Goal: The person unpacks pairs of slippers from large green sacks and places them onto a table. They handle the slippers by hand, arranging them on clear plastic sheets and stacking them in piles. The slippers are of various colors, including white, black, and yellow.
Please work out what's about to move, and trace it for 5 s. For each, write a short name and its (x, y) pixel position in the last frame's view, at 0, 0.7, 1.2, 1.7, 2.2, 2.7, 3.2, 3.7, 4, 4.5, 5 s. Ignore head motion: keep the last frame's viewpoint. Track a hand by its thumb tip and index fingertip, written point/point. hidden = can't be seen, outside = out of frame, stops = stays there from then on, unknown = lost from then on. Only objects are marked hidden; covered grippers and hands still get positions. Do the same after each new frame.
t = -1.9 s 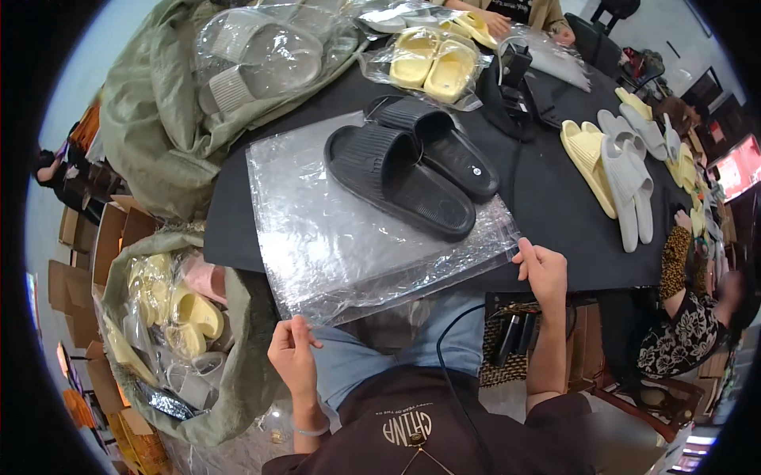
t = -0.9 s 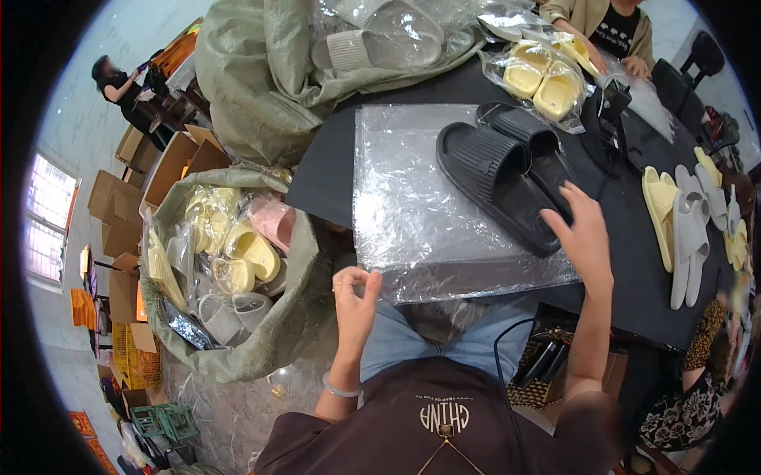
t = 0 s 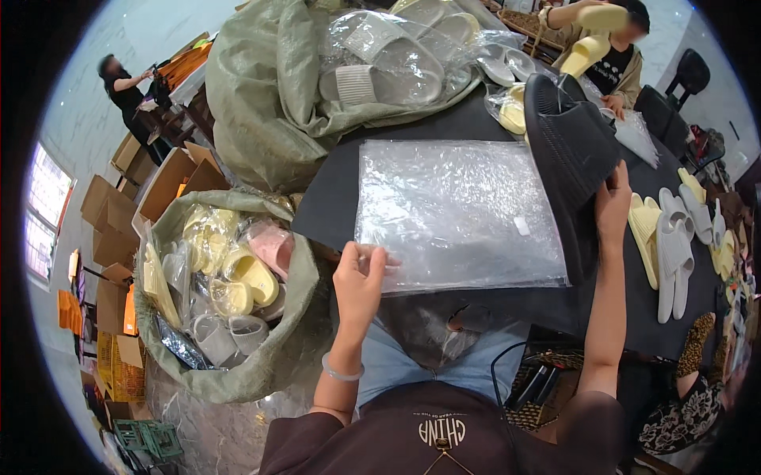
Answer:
pair of black slippers: (571, 154) (458, 192) (469, 203) (512, 204) (522, 198) (624, 290) (649, 275) (657, 289) stops
left hand: (382, 250)/(380, 261) (391, 252)/(383, 225) (408, 254)/(403, 227) (410, 248)/(404, 224) (435, 216)/(427, 189) (435, 218)/(427, 191) (439, 219)/(430, 192) (446, 217)/(432, 190) (451, 216)/(436, 190) (333, 218)/(323, 201) (180, 304)/(171, 306)
right hand: (595, 173)/(598, 160) (471, 177)/(485, 173) (470, 191)/(483, 189) (516, 189)/(527, 191) (524, 185)/(533, 187) (633, 294)/(639, 291) (668, 285)/(670, 278) (604, 189)/(602, 175) (480, 177)/(470, 171) (473, 186)/(460, 179) (473, 190)/(462, 184)

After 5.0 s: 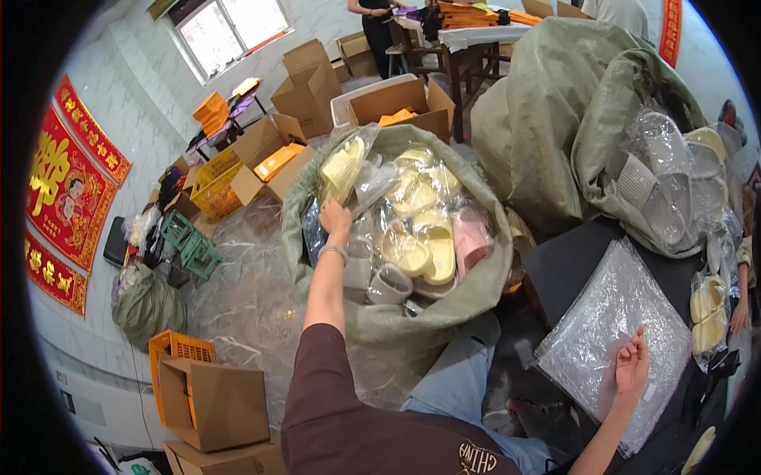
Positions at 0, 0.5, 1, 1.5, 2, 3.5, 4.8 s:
pair of yellow slippers: (342, 170) (353, 139) (537, 177) (712, 387) (655, 368) (642, 337) (660, 380)
clear plastic bag: (346, 164) (355, 133) (539, 184) (709, 342) (642, 351) (631, 326) (626, 343)
left hand: (345, 207)/(334, 201) (343, 168)/(333, 160) (508, 95)/(515, 108) unknown
right hand: (642, 339)/(639, 327) (640, 337)/(638, 325) (604, 357)/(648, 321) (651, 406)/(667, 378) (649, 402)/(652, 385) (643, 356)/(652, 334) (661, 385)/(665, 378)

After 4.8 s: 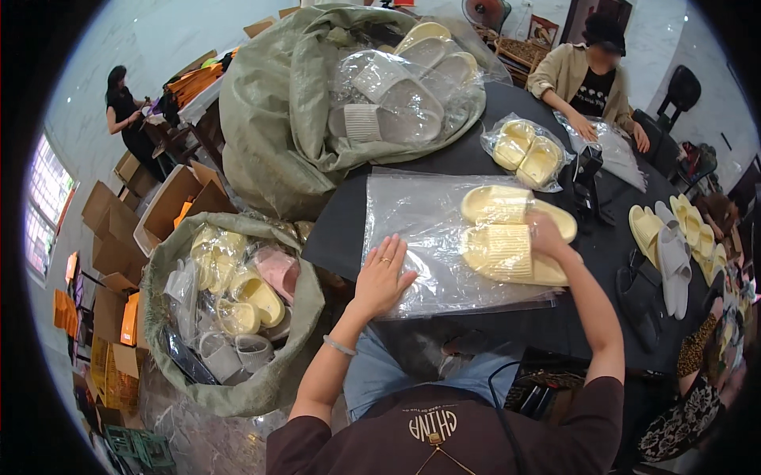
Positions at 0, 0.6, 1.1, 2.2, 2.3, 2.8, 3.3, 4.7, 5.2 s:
pair of yellow slippers: (517, 235) (530, 186) (453, 241) (506, 238) (505, 238) (508, 240) (516, 242) (535, 233) (666, 252)
left hand: (421, 273)/(411, 241) (411, 259)/(395, 230) (401, 255)/(392, 232) unknown
right hand: (531, 235)/(530, 227) (547, 190)/(550, 177) (455, 232)/(458, 226) (502, 230)/(513, 223) (502, 230)/(512, 222) (507, 231)/(517, 226) (518, 230)/(526, 221) (549, 222)/(550, 216) (679, 252)/(682, 246)

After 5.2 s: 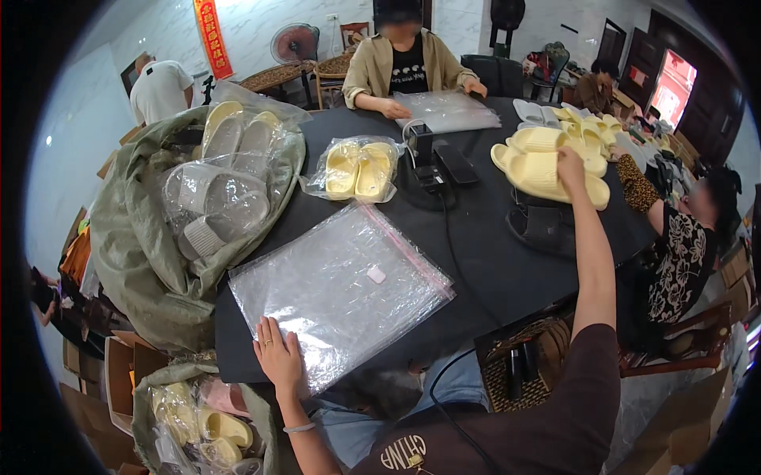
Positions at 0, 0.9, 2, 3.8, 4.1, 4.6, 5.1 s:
pair of yellow slippers: (549, 169) (575, 169) stops
pair of black slippers: outside outside outside (233, 452) (237, 450) (242, 452) (210, 445)
clear plastic bag: outside outside outside (230, 454) (235, 449) (239, 449) (209, 428)
right hand: (564, 160)/(563, 152) (535, 225)/(553, 206) (330, 278)/(320, 277) (327, 282)/(318, 281) (328, 282)/(319, 281) (326, 288)/(317, 286) (318, 291)/(309, 294)

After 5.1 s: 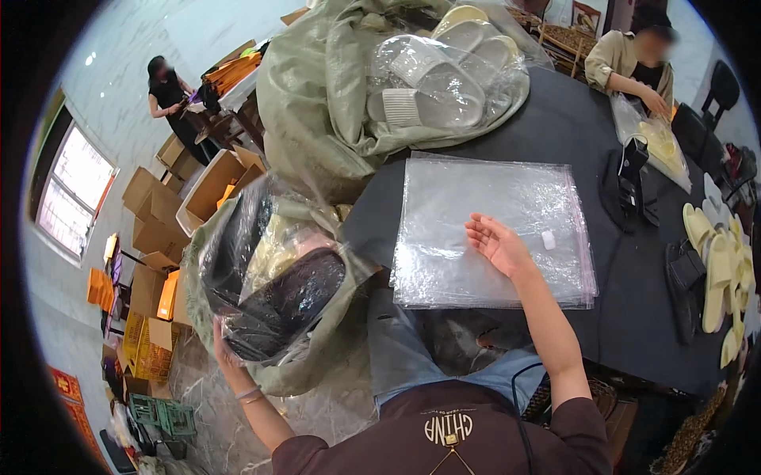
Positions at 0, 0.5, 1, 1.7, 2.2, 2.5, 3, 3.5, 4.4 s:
pair of black slippers: (268, 285) (456, 197) (508, 223) (500, 233) (497, 231) (494, 231) (499, 232) (497, 237) (499, 232)
clear plastic bag: (279, 271) (463, 187) (501, 224) (494, 229) (488, 229) (486, 230) (487, 233) (494, 234) (493, 229)
left hand: (216, 316)/(225, 307) (357, 218)/(368, 215) (420, 233)/(410, 208) (424, 172)/(414, 166) (441, 157)/(439, 159) (415, 148)/(417, 159) (412, 188)/(398, 174) (420, 262)/(417, 242) (428, 265)/(424, 243)
right hand: (488, 220)/(476, 217) (565, 205)/(552, 187) (591, 233)/(586, 229) (564, 201)/(570, 194) (559, 183)/(552, 189) (565, 187)/(556, 186) (572, 197)/(563, 197) (562, 238)/(559, 232) (526, 226)/(509, 215)

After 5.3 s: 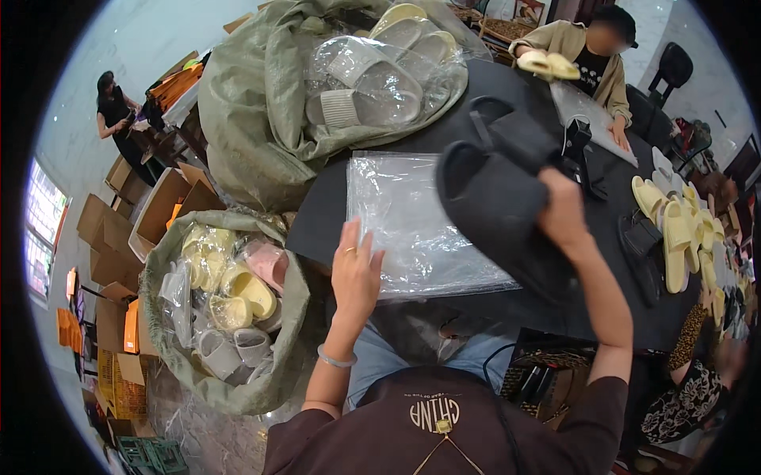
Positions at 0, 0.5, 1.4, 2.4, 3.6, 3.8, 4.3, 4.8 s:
pair of black slippers: (514, 202) (464, 211) (492, 200) (628, 275) (628, 239) stops
bagged pair of light gray slippers: (365, 85) (365, 85) (365, 85) (365, 85) (365, 85) (365, 85) (373, 81) (499, 82)
left hand: (379, 252)/(369, 230) (402, 255)/(382, 227) (380, 202)/(362, 181) (370, 205)/(354, 184) (467, 183)/(455, 161) stops
right hand: (539, 196)/(540, 182) (460, 196)/(470, 191) (488, 186)/(498, 175) (644, 280)/(651, 268) (417, 92)/(439, 49) (390, 103)/(403, 58) (416, 110)/(425, 80) (509, 100)/(538, 98)

